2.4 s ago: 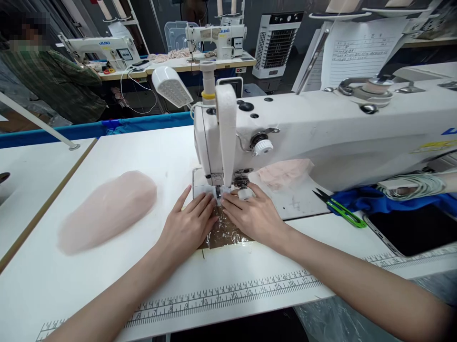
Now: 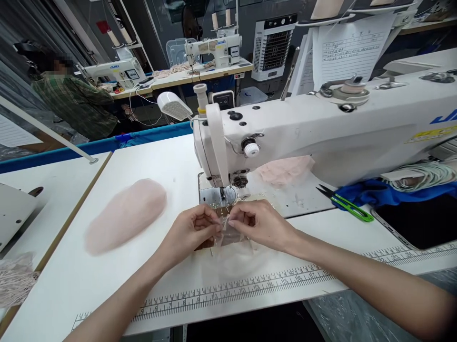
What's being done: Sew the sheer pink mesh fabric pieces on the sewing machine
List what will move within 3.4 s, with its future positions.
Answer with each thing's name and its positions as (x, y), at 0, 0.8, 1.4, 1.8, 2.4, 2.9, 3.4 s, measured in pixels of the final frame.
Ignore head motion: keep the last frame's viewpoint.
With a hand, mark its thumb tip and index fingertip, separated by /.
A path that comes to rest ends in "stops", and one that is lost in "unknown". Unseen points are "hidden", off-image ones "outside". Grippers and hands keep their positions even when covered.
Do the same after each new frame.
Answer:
left hand: (222, 226)/(218, 226) (216, 223)/(224, 218) (219, 225)/(227, 216) (219, 224)/(221, 222) (218, 225)/(222, 224) (220, 228)/(223, 226) (219, 228)/(223, 227)

